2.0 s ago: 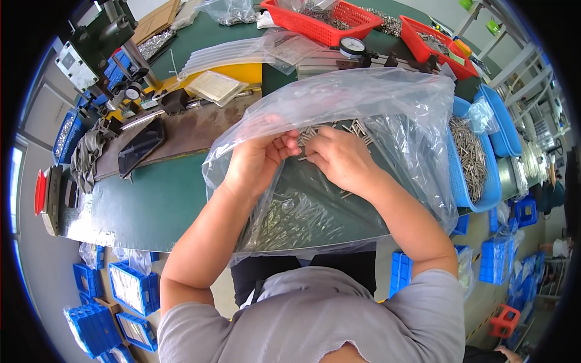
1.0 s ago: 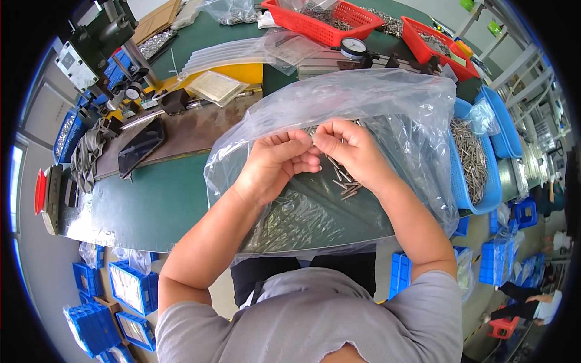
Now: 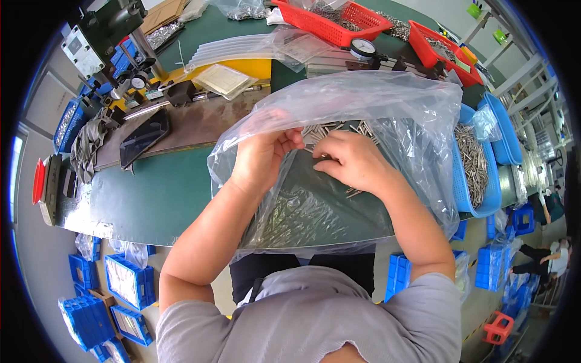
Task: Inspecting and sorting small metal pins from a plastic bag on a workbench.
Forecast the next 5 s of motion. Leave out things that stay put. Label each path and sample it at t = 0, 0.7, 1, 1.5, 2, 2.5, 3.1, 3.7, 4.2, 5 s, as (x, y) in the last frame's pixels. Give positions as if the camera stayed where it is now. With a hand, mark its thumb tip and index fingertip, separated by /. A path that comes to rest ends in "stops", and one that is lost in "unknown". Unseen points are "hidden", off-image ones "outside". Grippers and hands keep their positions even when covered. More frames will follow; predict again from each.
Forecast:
small metal pin: hidden hidden (331, 129) (321, 136) (325, 134) (321, 138) hidden hidden hidden hidden
left hand: (285, 119)/(291, 117) (296, 125)/(301, 124) (306, 133)/(310, 134) (313, 139)/(318, 142) (312, 137)/(316, 138) (311, 137)/(316, 137) (306, 131)/(311, 132) (300, 127)/(304, 125) (300, 128)/(304, 128) (312, 141)/(317, 141)
right hand: (320, 166)/(321, 154) (326, 153)/(328, 147) (336, 130)/(337, 125) (327, 136)/(329, 134) (334, 126)/(329, 133) (329, 136)/(325, 137) (353, 117)/(347, 120) (335, 158)/(338, 153) (334, 152)/(336, 146) (329, 145)/(332, 145)

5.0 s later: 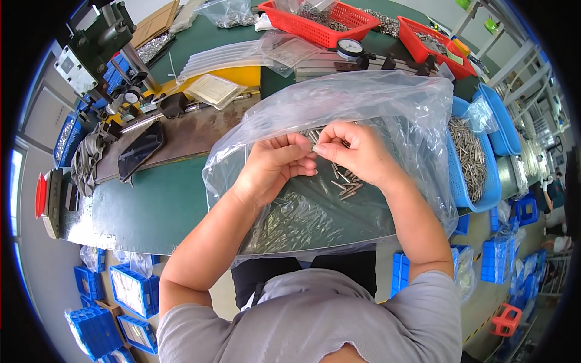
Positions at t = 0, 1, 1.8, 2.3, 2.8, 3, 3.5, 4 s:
left hand: (304, 145)/(308, 145) (285, 130)/(290, 127) (289, 132)/(294, 133) (291, 133)/(297, 134) (299, 140)/(305, 140) (299, 140)/(305, 140) (300, 140)/(306, 141) (292, 134)/(299, 135)
right hand: (321, 149)/(324, 148) (313, 154)/(314, 146) (314, 171)/(320, 162) (318, 171)/(320, 164) (327, 133)/(320, 133) (322, 139)/(317, 138) (316, 141)/(315, 144) (329, 156)/(332, 154)

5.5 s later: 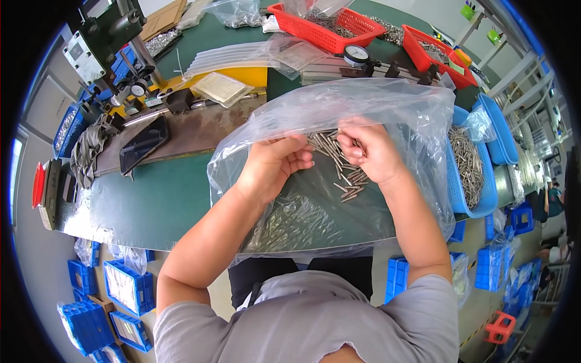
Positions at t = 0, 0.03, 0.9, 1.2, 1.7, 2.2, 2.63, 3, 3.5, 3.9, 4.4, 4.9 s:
small metal pin: hidden hidden hidden (322, 138) (309, 141) hidden hidden hidden hidden hidden hidden hidden
left hand: (300, 138)/(305, 140) (298, 136)/(303, 138) (296, 136)/(302, 138) (301, 141)/(305, 141) (298, 142)/(304, 142) (284, 145)/(288, 142) (287, 136)/(290, 136) (295, 141)/(298, 142) (295, 138)/(300, 136) (296, 138)/(302, 139) (290, 131)/(296, 131) (270, 117)/(281, 121)
right hand: (340, 130)/(336, 133) (348, 126)/(342, 128) (319, 158)/(324, 152) (332, 130)/(325, 132) (316, 143)/(312, 143) (301, 149)/(304, 147) (381, 152)/(386, 150) (476, 145)/(473, 143) (429, 175)/(426, 165) (350, 196)/(343, 179) (327, 172)/(324, 159) (299, 166)/(298, 151)

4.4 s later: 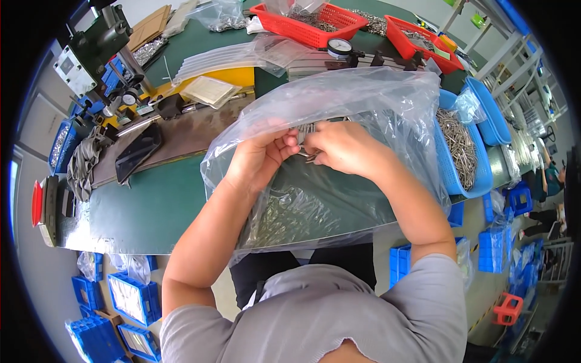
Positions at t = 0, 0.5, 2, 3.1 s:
left hand: (283, 124)/(289, 124) (263, 112)/(274, 115) (289, 130)/(295, 126) (280, 125)/(288, 123)
right hand: (322, 162)/(318, 151) (294, 159)/(292, 144) (308, 130)/(304, 127) (314, 151)/(312, 146)

